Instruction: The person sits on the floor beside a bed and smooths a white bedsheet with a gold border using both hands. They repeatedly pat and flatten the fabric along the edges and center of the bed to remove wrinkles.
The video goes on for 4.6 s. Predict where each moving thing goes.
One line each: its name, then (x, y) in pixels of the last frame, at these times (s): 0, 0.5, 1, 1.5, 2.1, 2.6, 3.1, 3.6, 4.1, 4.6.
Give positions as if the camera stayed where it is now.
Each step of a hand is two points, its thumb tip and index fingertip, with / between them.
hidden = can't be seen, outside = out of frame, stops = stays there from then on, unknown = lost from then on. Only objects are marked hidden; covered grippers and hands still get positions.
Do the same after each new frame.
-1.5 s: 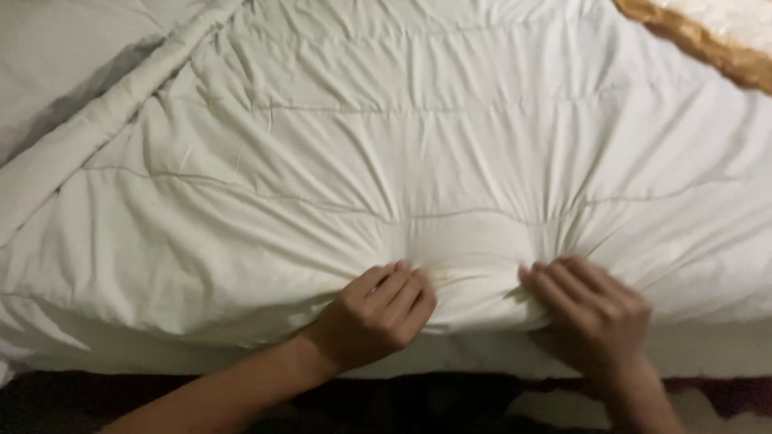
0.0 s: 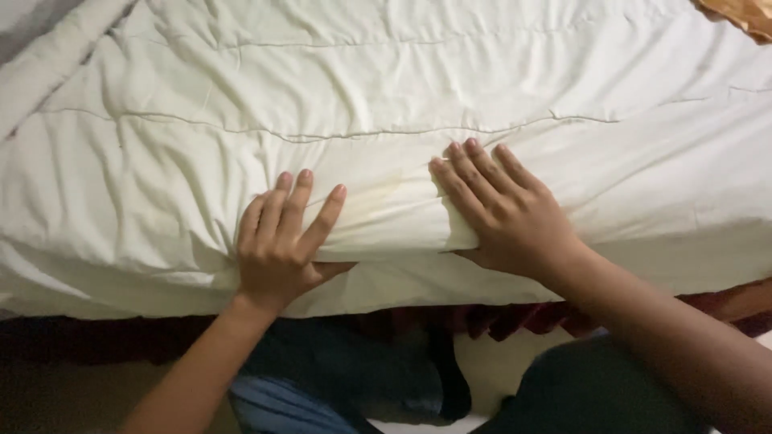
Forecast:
white quilted bedsheet: (398, 108) (372, 113) (364, 130) (369, 136) (404, 131) (387, 136) (378, 143) (363, 137) (371, 128) (372, 122)
left hand: (367, 254)/(339, 183) (363, 276)/(364, 194) (369, 263)/(366, 193) (420, 257)/(465, 177) (474, 228)/(503, 180) (451, 257)/(518, 179) (456, 250)/(444, 154) (443, 238)/(439, 185) (404, 214)/(415, 169) (271, 192)/(266, 161)
right hand: (439, 245)/(438, 157) (462, 258)/(464, 171) (478, 214)/(465, 180) (494, 222)/(489, 160) (538, 212)/(526, 179) (529, 224)/(537, 151) (509, 259)/(511, 164) (498, 209)/(470, 190) (470, 228)/(479, 172) (358, 221)/(360, 152)

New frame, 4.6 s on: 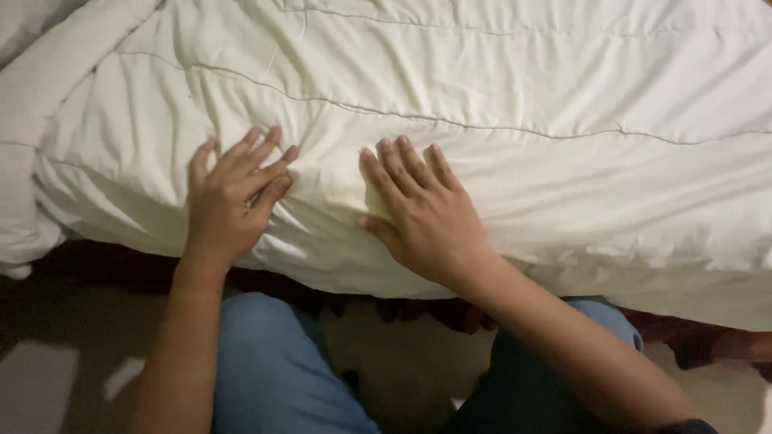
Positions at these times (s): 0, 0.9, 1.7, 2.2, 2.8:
white quilted bedsheet: (410, 115) (411, 117) (435, 77) stops
left hand: (290, 178)/(290, 147) (342, 230)/(330, 162) (379, 156)/(382, 129) outside unknown
right hand: (364, 219)/(376, 153) (385, 229)/(408, 155) (459, 188)/(460, 111) outside unknown

